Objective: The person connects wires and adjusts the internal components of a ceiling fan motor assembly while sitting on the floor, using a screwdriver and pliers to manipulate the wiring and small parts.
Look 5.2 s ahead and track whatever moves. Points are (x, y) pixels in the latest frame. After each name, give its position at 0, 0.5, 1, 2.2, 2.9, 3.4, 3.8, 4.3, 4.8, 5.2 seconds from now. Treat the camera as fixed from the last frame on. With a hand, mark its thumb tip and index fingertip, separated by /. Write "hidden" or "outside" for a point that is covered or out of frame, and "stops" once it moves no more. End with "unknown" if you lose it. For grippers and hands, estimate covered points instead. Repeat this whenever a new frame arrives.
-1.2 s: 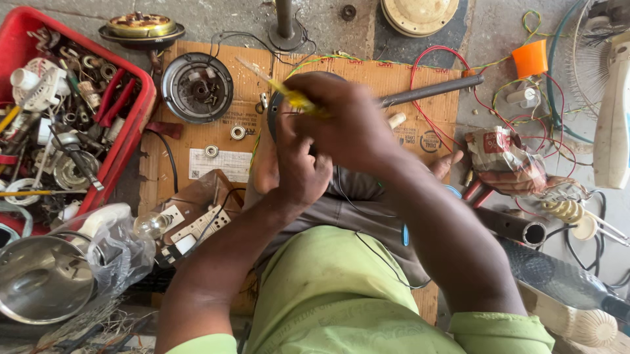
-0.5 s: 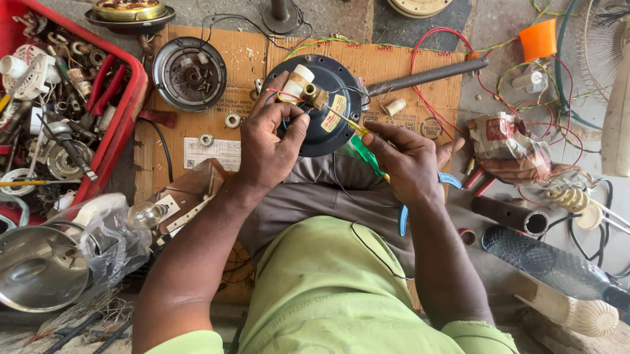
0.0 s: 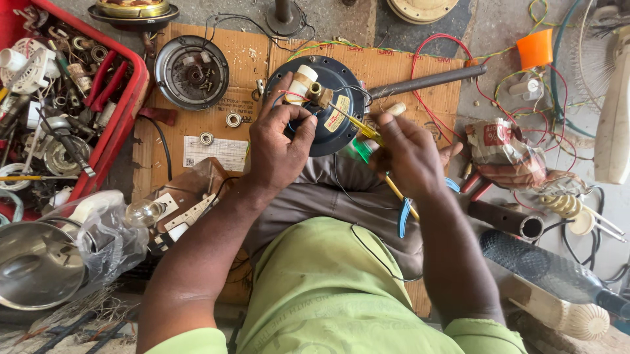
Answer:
dark blue fan motor with capacitor and wires: (317, 106) (310, 106) (308, 106) (305, 102) (308, 105) stops
left hand: (311, 120)/(308, 118) (310, 118)/(307, 116) (313, 117)/(306, 117) (318, 111)/(308, 112) (320, 111)/(311, 111) (319, 112)/(311, 106) stops
right hand: (385, 122)/(369, 125) (365, 134)/(369, 122) (372, 118)/(361, 136) (370, 117)/(367, 141) (359, 139)/(363, 121) (353, 132)/(364, 119) (364, 133)/(365, 123) (361, 125)/(351, 141) (363, 125)/(359, 130) (351, 137)/(358, 119)

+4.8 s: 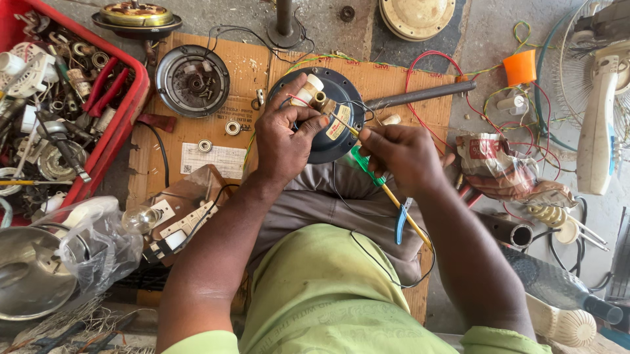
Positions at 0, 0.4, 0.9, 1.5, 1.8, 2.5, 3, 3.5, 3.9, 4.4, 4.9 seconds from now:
yellow tester screwdriver: (354, 132) (353, 133) (353, 134) (373, 132) (380, 141) (362, 142) (360, 139) (355, 135) (367, 142) (366, 142) (346, 113)
dark blue fan motor with capacitor and wires: (316, 115) (316, 118) (315, 117) (318, 118) (321, 116) (325, 118) (328, 119) (329, 118) (326, 120) stops
left hand: (326, 123)/(320, 117) (324, 123)/(316, 116) (324, 124)/(318, 118) (301, 131)/(292, 124) (309, 136)/(306, 124) (319, 128)/(318, 119) (319, 122)/(320, 114) (325, 141)/(319, 127) (316, 123)/(314, 118) (316, 148)/(328, 139) (316, 144)/(321, 139)
right hand: (367, 136)/(362, 141) (356, 147)/(363, 130) (361, 140)/(359, 135) (377, 134)/(366, 139) (354, 139)/(361, 139) (341, 140)/(340, 136) (337, 136)/(334, 131) (332, 137)/(329, 138) (346, 143)/(346, 142) (343, 151)/(347, 131) (327, 122)/(335, 107)

